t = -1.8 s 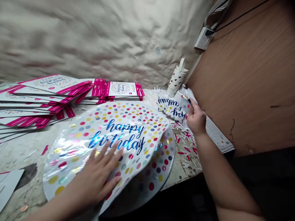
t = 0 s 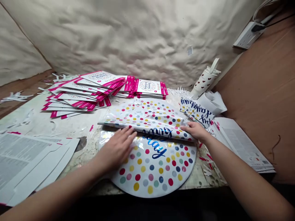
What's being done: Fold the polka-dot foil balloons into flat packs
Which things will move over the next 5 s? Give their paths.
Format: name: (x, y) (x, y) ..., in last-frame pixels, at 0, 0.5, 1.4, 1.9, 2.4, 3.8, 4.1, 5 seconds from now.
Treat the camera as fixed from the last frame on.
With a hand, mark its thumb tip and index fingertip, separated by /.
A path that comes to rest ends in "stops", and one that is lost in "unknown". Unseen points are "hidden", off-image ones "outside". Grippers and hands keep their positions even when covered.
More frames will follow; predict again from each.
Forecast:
polka-dot happy birthday foil balloon: (147, 122) (148, 127) (149, 126) (147, 121) (132, 119) (136, 155) (137, 156) (140, 155)
left hand: (131, 142)/(134, 129) (111, 133)/(108, 119) (137, 150)/(136, 131) (159, 150)/(152, 130) (142, 151)/(140, 151) (145, 143)/(147, 128) (145, 142)/(144, 127) (159, 151)/(164, 137)
right hand: (180, 128)/(184, 132) (183, 129)/(186, 132) (167, 145)/(171, 131) (180, 130)/(191, 123) (125, 141)/(115, 129) (167, 142)/(160, 135) (161, 134)/(156, 132) (163, 172)/(152, 171)

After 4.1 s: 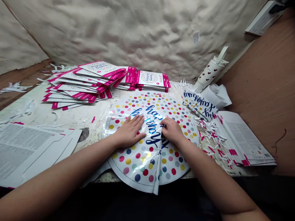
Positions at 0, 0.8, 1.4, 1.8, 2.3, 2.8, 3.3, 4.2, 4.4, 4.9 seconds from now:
polka-dot happy birthday foil balloon: (139, 147) (142, 147) (137, 136) (137, 137) (163, 156) (162, 133) (158, 130) (167, 127) (227, 84) (207, 106)
polka-dot happy birthday foil balloon: (161, 126) (161, 126) (161, 126) (161, 126) (161, 126) (161, 126) (161, 126) (161, 126) (161, 126) (153, 128)
left hand: (146, 134)/(145, 119) (160, 143)/(165, 129) (137, 157)/(142, 139) (141, 168)/(142, 148) (148, 162)/(160, 151) (152, 138)/(147, 145) (154, 140)/(156, 126) (142, 132)/(158, 127) (143, 151)/(158, 143) (142, 178)/(148, 179)
right hand: (162, 126)/(157, 125) (165, 162)/(154, 161) (163, 130)/(165, 136) (158, 147)/(151, 140) (177, 152)/(186, 134) (173, 133)/(172, 139) (155, 136)/(157, 123) (183, 136)/(173, 129) (230, 106)/(228, 94) (184, 140)/(178, 137)

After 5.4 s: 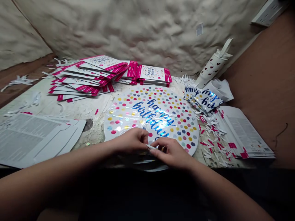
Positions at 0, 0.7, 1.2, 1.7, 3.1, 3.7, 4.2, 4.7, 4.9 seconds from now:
polka-dot happy birthday foil balloon: (151, 122) (151, 124) (149, 124) (149, 119) (151, 106) (152, 105) (149, 106) (145, 98) (145, 96)
left hand: (150, 149)/(145, 146) (99, 151)/(108, 135) (109, 136)/(117, 139) (109, 127)/(119, 125) (138, 95)/(136, 90) (148, 102)/(145, 95) (159, 132)/(150, 115) unknown
right hand: (152, 152)/(151, 151) (163, 146)/(161, 150) (166, 163)/(155, 146) (193, 136)/(185, 131) (166, 126)/(169, 113) (167, 127)/(170, 114) (182, 102)/(189, 99) (128, 125)/(116, 119) (132, 123)/(124, 120)

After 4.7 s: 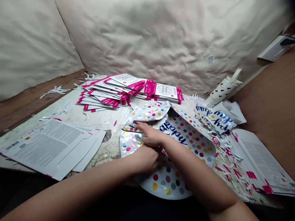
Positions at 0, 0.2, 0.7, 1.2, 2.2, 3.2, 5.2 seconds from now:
polka-dot happy birthday foil balloon: (161, 114) (162, 112) (162, 112) (161, 112) hidden (165, 134) (164, 133)
right hand: (145, 139)/(134, 132) (149, 138)/(141, 133) (143, 136)/(140, 130) (143, 135)/(140, 128) unknown

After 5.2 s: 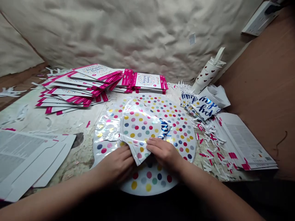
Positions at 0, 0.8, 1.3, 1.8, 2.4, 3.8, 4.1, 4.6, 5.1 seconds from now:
polka-dot happy birthday foil balloon: (142, 130) (136, 142) (138, 147) (139, 148) (137, 140) (154, 138) (151, 139) (151, 139) (173, 112)
left hand: (138, 164)/(145, 159) (149, 175)/(147, 175) (155, 143)/(162, 131) (159, 141)/(163, 130) (132, 162)/(139, 144) (142, 148)/(138, 156) (144, 142)/(138, 150) (139, 136)/(136, 125) (152, 133)/(150, 126)
right hand: (153, 150)/(145, 148) (160, 153)/(152, 149) (159, 163)/(153, 163) (164, 168)/(157, 170) (163, 132)/(166, 140) (165, 141)/(166, 149) (149, 155)/(149, 134) (145, 171)/(147, 137) (186, 127)/(180, 112)

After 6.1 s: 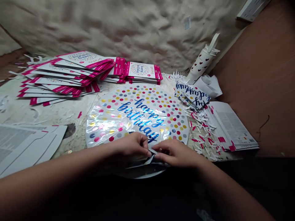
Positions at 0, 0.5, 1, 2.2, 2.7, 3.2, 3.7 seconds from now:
polka-dot happy birthday foil balloon: (138, 122) (140, 122) (139, 122) (140, 125) (139, 125) (140, 102) (142, 107)
left hand: (151, 155)/(145, 152) (131, 152)/(136, 151) (114, 148)/(121, 146) (91, 169)/(111, 142) (93, 139)/(102, 141) (99, 104)/(98, 111) (114, 133)/(116, 117)
right hand: (156, 158)/(151, 158) (155, 143)/(156, 148) (163, 148)/(159, 148) (172, 152)/(160, 146) (182, 147)/(173, 135) (182, 109)/(181, 113) (143, 112)/(148, 100)

